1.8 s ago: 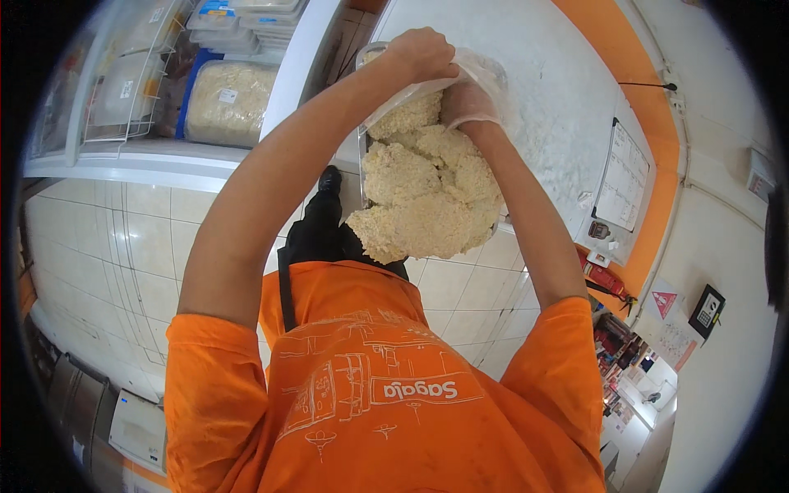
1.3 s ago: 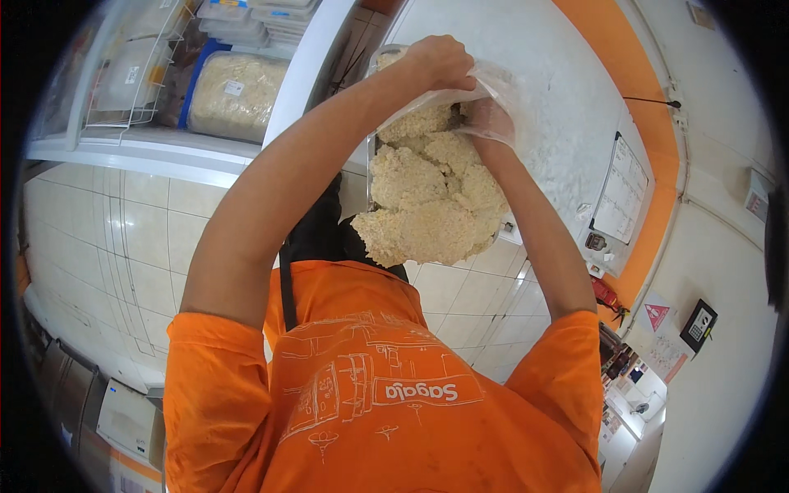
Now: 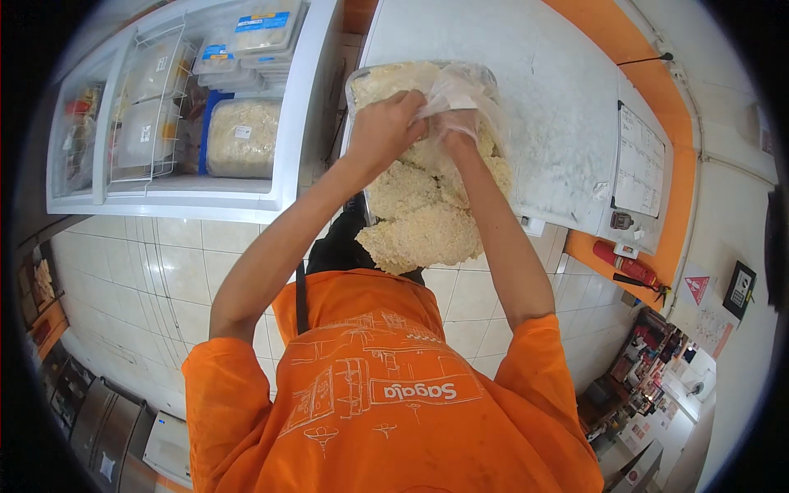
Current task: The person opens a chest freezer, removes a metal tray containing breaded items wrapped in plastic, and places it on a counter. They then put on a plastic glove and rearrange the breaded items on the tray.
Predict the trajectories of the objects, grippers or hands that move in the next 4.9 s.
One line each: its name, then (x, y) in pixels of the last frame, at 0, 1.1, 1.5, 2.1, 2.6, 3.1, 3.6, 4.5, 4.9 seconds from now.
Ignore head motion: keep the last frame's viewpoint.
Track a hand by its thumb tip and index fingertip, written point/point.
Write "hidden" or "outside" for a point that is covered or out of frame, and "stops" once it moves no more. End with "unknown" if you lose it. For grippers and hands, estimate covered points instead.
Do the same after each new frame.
left hand: (423, 122)/(419, 104) (407, 101)/(405, 86) (411, 105)/(409, 89) (406, 98)/(402, 84) (426, 114)/(425, 100) (407, 105)/(404, 91) (406, 111)/(403, 98) (420, 118)/(418, 107) (419, 120)/(418, 108)
right hand: (421, 94)/(437, 80) (423, 115)/(433, 115) (414, 111)/(422, 106) (413, 103)/(412, 102) (475, 98)/(473, 91) (426, 140)/(432, 137) (398, 123)/(395, 107) (458, 102)/(449, 97) (447, 127)/(451, 124)

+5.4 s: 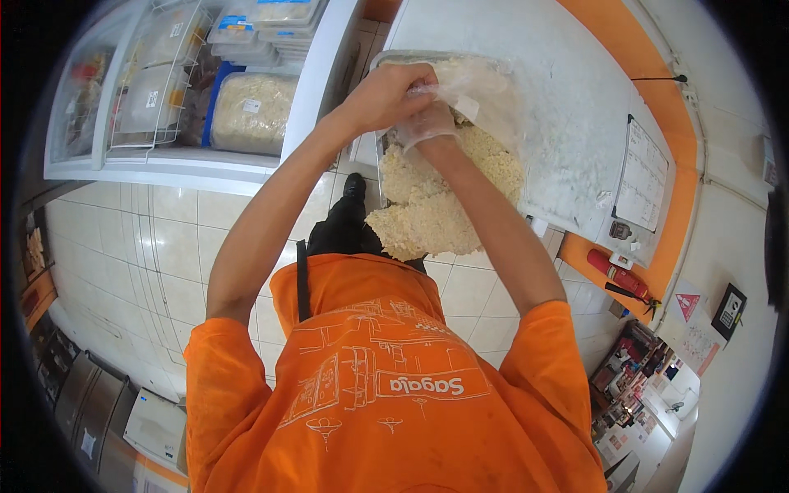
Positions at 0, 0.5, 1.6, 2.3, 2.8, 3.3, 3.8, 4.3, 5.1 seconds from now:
clear plastic sheet: (475, 94) (474, 91) (467, 90) (471, 92) (470, 88) (469, 88) (471, 88) (461, 120) (435, 103)
breaded cutlet: (404, 133) (428, 138) (398, 146) (401, 148) (401, 148) (401, 148) (401, 148) hidden hidden
left hand: (432, 97)/(428, 85) (434, 84)/(430, 75) (428, 82)/(423, 75) (427, 87)/(426, 79) (428, 83)/(425, 76) (429, 86)/(427, 80) (434, 99)/(430, 86) (409, 173)/(412, 148) (349, 205)/(384, 196)
right hand: (396, 106)/(399, 88) (428, 107)/(428, 96) (425, 151)/(420, 144) (413, 115)/(408, 103) (445, 133)/(426, 109) (431, 117)/(426, 107) (426, 105)/(428, 99) (487, 176)/(477, 160) (504, 210)/(504, 211)

